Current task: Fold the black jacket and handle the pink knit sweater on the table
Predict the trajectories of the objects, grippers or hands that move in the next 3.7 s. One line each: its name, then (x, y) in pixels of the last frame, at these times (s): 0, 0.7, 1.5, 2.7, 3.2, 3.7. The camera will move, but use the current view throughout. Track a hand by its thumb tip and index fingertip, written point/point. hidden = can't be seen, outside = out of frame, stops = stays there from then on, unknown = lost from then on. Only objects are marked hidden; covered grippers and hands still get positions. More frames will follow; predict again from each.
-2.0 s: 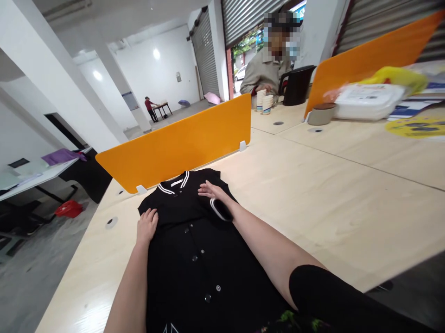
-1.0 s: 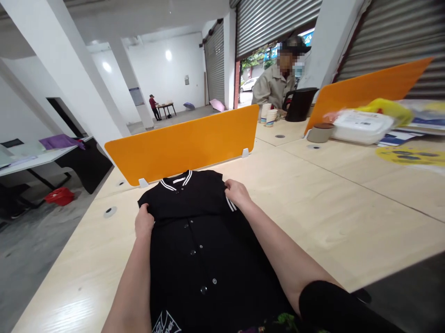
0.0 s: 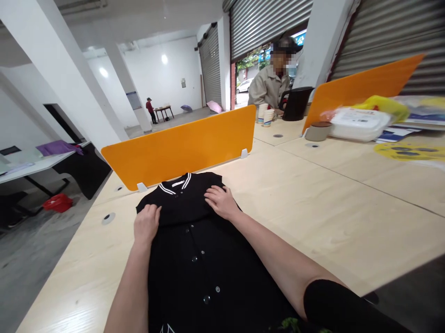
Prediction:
black jacket with white striped trim: (199, 253) (202, 267) (208, 273) (220, 308) outside (199, 257)
left hand: (163, 210)/(159, 210) (170, 226)/(165, 214) unknown
right hand: (205, 201)/(202, 198) (209, 209)/(205, 199) (393, 289)/(380, 282) outside/(301, 295) outside unknown

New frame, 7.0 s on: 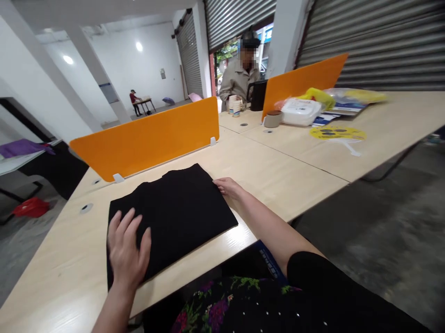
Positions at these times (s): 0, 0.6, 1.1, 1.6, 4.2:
black jacket with white striped trim: (172, 215) (170, 216) (145, 239) (175, 265) (169, 305)
left hand: (150, 226)/(144, 209) (168, 224)/(165, 212) unknown
right hand: (210, 183)/(212, 185) (183, 184)/(181, 178) (132, 217)/(132, 214) (195, 238)/(192, 234) (193, 261)/(195, 250)

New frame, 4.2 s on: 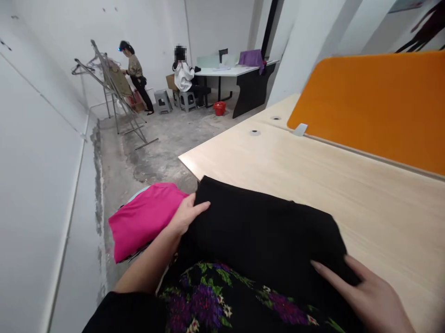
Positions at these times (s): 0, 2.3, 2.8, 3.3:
black jacket with white striped trim: (268, 240) (109, 194) (238, 162) hidden
stack of clothes with magenta top layer: (145, 220) (114, 224) (274, 312) hidden
right hand: (312, 257)/(318, 253) (156, 181)/(158, 177) (365, 222)/(357, 183) unknown

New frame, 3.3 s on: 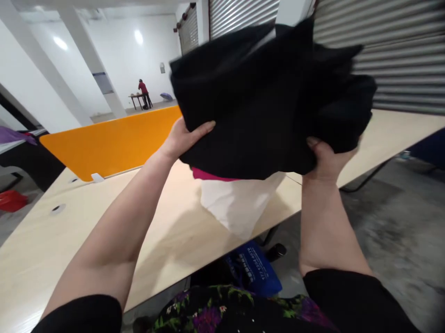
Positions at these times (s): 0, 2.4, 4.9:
black jacket with white striped trim: (268, 106) (253, 180) (253, 180)
stack of clothes with magenta top layer: (233, 190) (283, 181) (283, 181)
pink knit sweater with black dashes: hidden (88, 274) (152, 220)
red garment with white stitching: hidden outside (252, 152)
left hand: (213, 127)/(207, 118) (119, 302)/(125, 271) unknown
right hand: (310, 140)/(315, 133) (97, 275)/(105, 259) (162, 240)/(154, 232)

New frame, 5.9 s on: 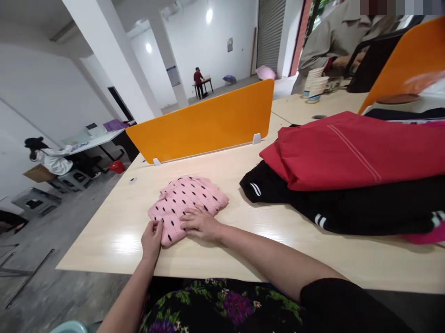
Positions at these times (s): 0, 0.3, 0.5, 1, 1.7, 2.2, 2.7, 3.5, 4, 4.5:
pink knit sweater with black dashes: (188, 207) (187, 207) (185, 207) (183, 209) (190, 214) (190, 214) (190, 213) (218, 235) (188, 223) (198, 225)
left hand: (162, 221)/(161, 224) (159, 221)/(155, 220) (156, 221)/(150, 219) (156, 213)/(156, 218) (163, 217)/(164, 210) (161, 214)/(165, 207) unknown
right hand: (187, 233)/(179, 230) (186, 234)/(180, 231) (193, 213)/(190, 209) (214, 194)/(216, 193) (220, 193)/(223, 194) (220, 193)/(223, 193) (215, 190)/(220, 191) (262, 226)/(266, 217) (223, 213)/(222, 207) (226, 218)/(225, 212)

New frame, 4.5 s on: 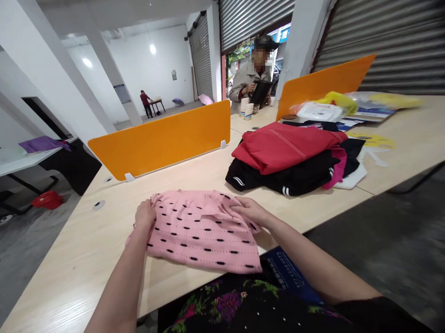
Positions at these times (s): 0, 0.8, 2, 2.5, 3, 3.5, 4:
pink knit sweater with black dashes: (202, 229) (196, 230) (194, 258) (195, 251) (188, 254) (188, 253) (188, 249)
left hand: (153, 206)/(151, 206) (149, 219)/(147, 216) (138, 223)/(134, 222) (171, 222)/(174, 228) (100, 247)/(96, 238) (135, 247)/(130, 236) (134, 240)/(131, 234)
right hand: (231, 209)/(226, 205) (228, 192)/(227, 194) (231, 189)/(229, 189) (225, 187)/(223, 180) (209, 220)/(204, 210) (288, 180)/(295, 170) (212, 201)/(212, 196)

